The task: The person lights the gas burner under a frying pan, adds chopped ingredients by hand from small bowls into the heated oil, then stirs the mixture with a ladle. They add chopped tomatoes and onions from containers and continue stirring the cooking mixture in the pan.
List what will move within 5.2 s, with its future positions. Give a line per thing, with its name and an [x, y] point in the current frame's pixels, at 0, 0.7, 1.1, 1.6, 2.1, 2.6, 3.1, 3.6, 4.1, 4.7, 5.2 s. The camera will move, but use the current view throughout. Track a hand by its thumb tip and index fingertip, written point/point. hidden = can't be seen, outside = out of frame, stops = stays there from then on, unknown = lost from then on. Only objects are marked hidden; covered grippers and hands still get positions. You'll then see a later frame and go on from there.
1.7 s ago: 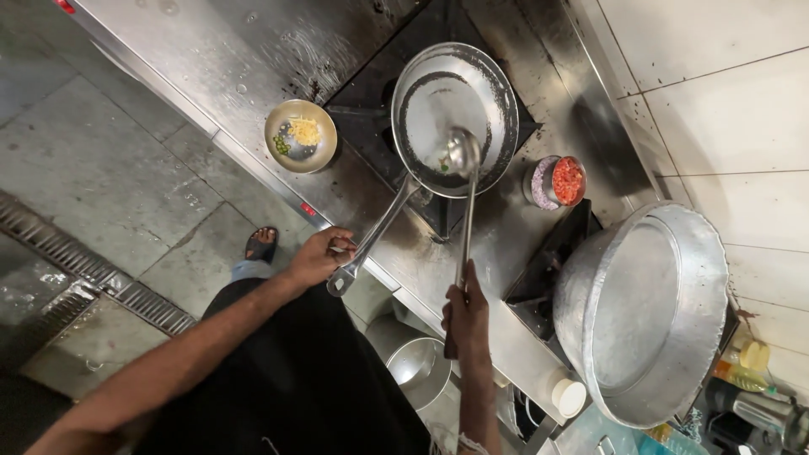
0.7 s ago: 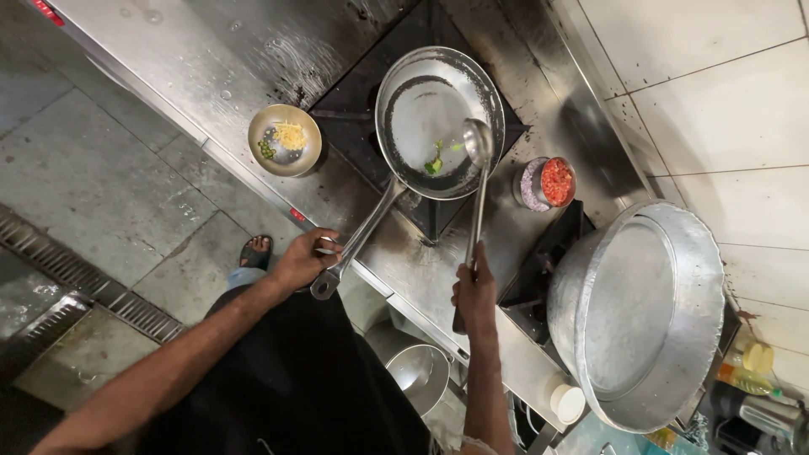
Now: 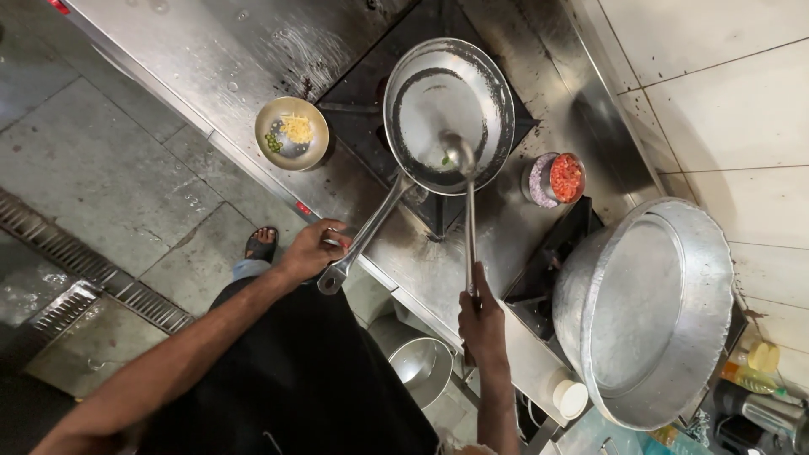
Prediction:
steel frying pan: [449, 116] [438, 75] stops
long steel ladle: [470, 231] [491, 171] [489, 170] [471, 154] [471, 154] [471, 154] [471, 154] [471, 154] [471, 154] [471, 154] [462, 164]
small steel bowl: [292, 133] [292, 133] [292, 133] [292, 104] [373, 96] [419, 103] [420, 82] [402, 84] [407, 79] [383, 68] [140, 10]
chopped garlic and green chilli: [292, 131] [292, 131] [292, 131] [293, 102] [349, 111] [405, 120] [411, 123] [416, 126] stops
left hand: [343, 250]/[343, 227] [278, 192]/[279, 183] [266, 114]/[257, 120] [263, 99]/[255, 89] [352, 85]/[357, 72] [406, 85]/[411, 65] [395, 79]/[402, 52] [381, 76]/[389, 45] [376, 76]/[383, 43] [353, 63]/[356, 24] [122, 39]/[125, 42]
right hand: [461, 298]/[478, 265] [481, 234]/[499, 206] [479, 233]/[502, 205] [346, 147]/[344, 125] [361, 122]/[361, 120] [412, 105]/[412, 91] [399, 106]/[405, 94] [418, 130]/[411, 123] [401, 116]/[396, 91] [452, 146]/[441, 130] [447, 216]/[486, 201]

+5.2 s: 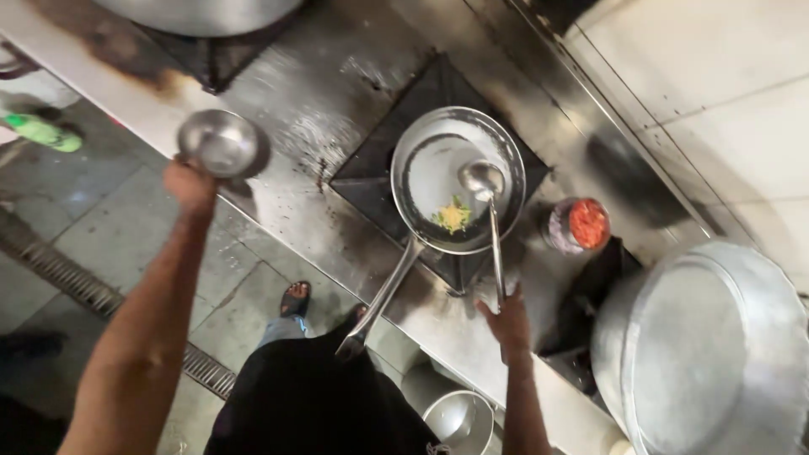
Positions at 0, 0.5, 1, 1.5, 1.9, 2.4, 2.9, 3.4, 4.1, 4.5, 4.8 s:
steel frying pan: [458, 179] [458, 179] [458, 179] [442, 203] [448, 201] stops
long steel ladle: [496, 250] [511, 305] [490, 307] [467, 287] [467, 302] [460, 269] [456, 265] [461, 271] [471, 313] [467, 261] [461, 259]
left hand: [202, 160]/[203, 161] [207, 204]/[181, 193] [334, 301]/[333, 286] [371, 304]/[375, 300] [373, 301]/[379, 293] [375, 296]/[382, 297] [374, 298]/[381, 297] [375, 303]/[381, 302] [376, 303]/[385, 298] [375, 304]/[382, 307] [371, 298]/[378, 308]
right hand: [483, 298]/[521, 282] [500, 355]/[518, 322] [479, 358]/[503, 318] [457, 346]/[483, 305] [470, 362]/[485, 315] [449, 322]/[478, 283] [472, 326]/[481, 283] [455, 326]/[475, 291] [488, 372]/[499, 322] [448, 288]/[471, 253] [500, 312]/[491, 271]

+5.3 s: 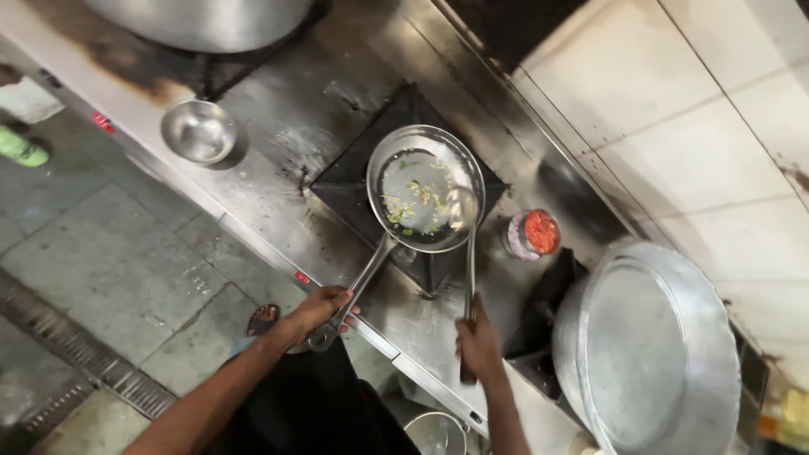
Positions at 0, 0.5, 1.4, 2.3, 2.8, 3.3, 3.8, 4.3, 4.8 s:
long steel ladle: [470, 272] [462, 291] [429, 271] [469, 224] [462, 266] [458, 291] [451, 279] [460, 251] [454, 229]
right hand: [459, 320]/[475, 289] [473, 348]/[477, 310] [438, 334]/[448, 295] [467, 277]/[477, 244] [450, 320]/[467, 290] [461, 341]/[469, 303] [443, 330]/[459, 300] [441, 303]/[462, 277] [457, 287]/[466, 254]

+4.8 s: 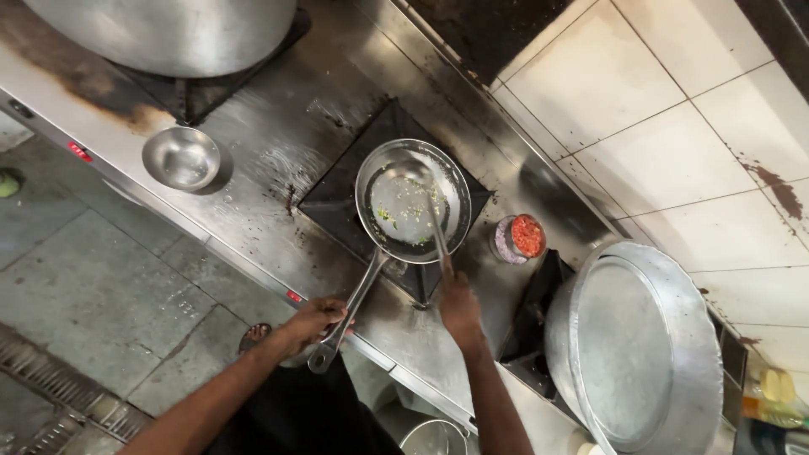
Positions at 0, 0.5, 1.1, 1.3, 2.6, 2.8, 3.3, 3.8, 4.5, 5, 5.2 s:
long steel ladle: [437, 235] [451, 257] [443, 231] [428, 233] [441, 247] [433, 232] [455, 236] [446, 259] [444, 295] [431, 250] [414, 263]
small steel bowl: [181, 158] [181, 158] [181, 158] [181, 158] [181, 158] [181, 158] [181, 158] [181, 158] [118, 110] [80, 98] [80, 98]
left hand: [344, 312]/[348, 312] [339, 305]/[344, 310] [335, 305]/[341, 309] [334, 305]/[343, 304] [334, 305]/[344, 307] [330, 307]/[340, 303] [325, 302]/[335, 310] [303, 257]/[311, 275] [142, 142]/[155, 142] [199, 255]/[209, 261] [259, 307]/[267, 309]
right hand: [444, 293]/[450, 259] [441, 310]/[457, 276] [428, 283]/[449, 252] [463, 283]/[452, 246] [434, 300]/[446, 267] [444, 286]/[453, 250] [455, 292]/[464, 258] [439, 313]/[453, 282] [447, 350]/[457, 319] [414, 304]/[436, 274] [436, 328]/[435, 290]

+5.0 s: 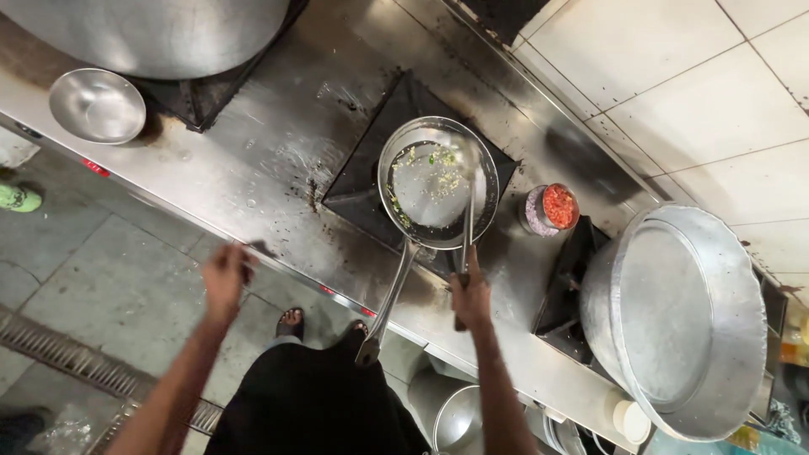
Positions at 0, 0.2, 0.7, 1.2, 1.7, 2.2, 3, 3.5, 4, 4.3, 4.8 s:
steel frying pan: [439, 182] [439, 182] [439, 182] [437, 186] [441, 165] stops
long steel ladle: [469, 224] [453, 240] [490, 267] [459, 224] [466, 229] stops
steel cup of chopped tomatoes: [559, 206] [559, 206] [559, 206] [559, 206] [559, 206] [574, 150] [492, 152] [492, 125] [543, 202] [523, 249] [559, 242]
left hand: [238, 246]/[249, 250] [302, 291]/[310, 292] [359, 311]/[363, 307] [354, 314]/[357, 303] [329, 303]/[327, 291] [435, 247]/[431, 230] [442, 127]/[472, 129] [436, 157]/[445, 167] [463, 162]/[463, 160] [471, 177]/[472, 165] [452, 176]/[468, 156]
right hand: [454, 279]/[475, 247] [479, 303]/[476, 266] [483, 322]/[498, 283] [453, 297]/[470, 262] [460, 260]/[493, 231] [539, 168]/[597, 138] [456, 191]/[507, 137] [450, 161]/[507, 104] [495, 230]/[565, 192] [487, 265]/[541, 244] [533, 224]/[569, 202]

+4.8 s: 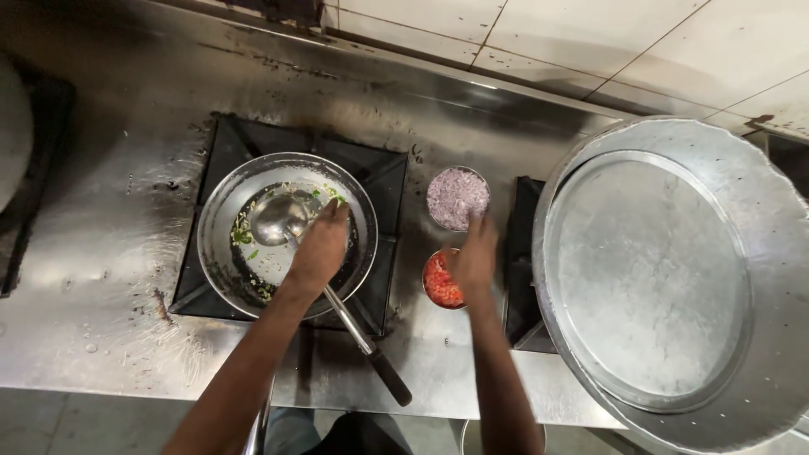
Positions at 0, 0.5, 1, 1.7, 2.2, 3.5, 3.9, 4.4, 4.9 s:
steel cup of chopped tomatoes: [446, 278] [446, 278] [446, 278] [446, 278] [446, 278] [446, 278] [446, 278] [459, 266] [488, 180]
pinch of chopped onion: hidden hidden [469, 162] [355, 190] [355, 190] hidden hidden hidden hidden
left hand: [333, 232]/[342, 207] [341, 232]/[342, 213] [338, 233]/[339, 212] [310, 258]/[305, 237] [244, 324]/[234, 302] [259, 322]/[247, 294] [256, 330]/[241, 303] [259, 336]/[245, 308] [250, 338]/[232, 310]
right hand: [444, 247]/[469, 213] [449, 200]/[440, 178] [466, 172]/[465, 168] [384, 205]/[383, 198] [492, 216]/[487, 211] [370, 211]/[371, 205] [478, 216]/[485, 203] [437, 288]/[483, 248] [468, 200]/[518, 163]

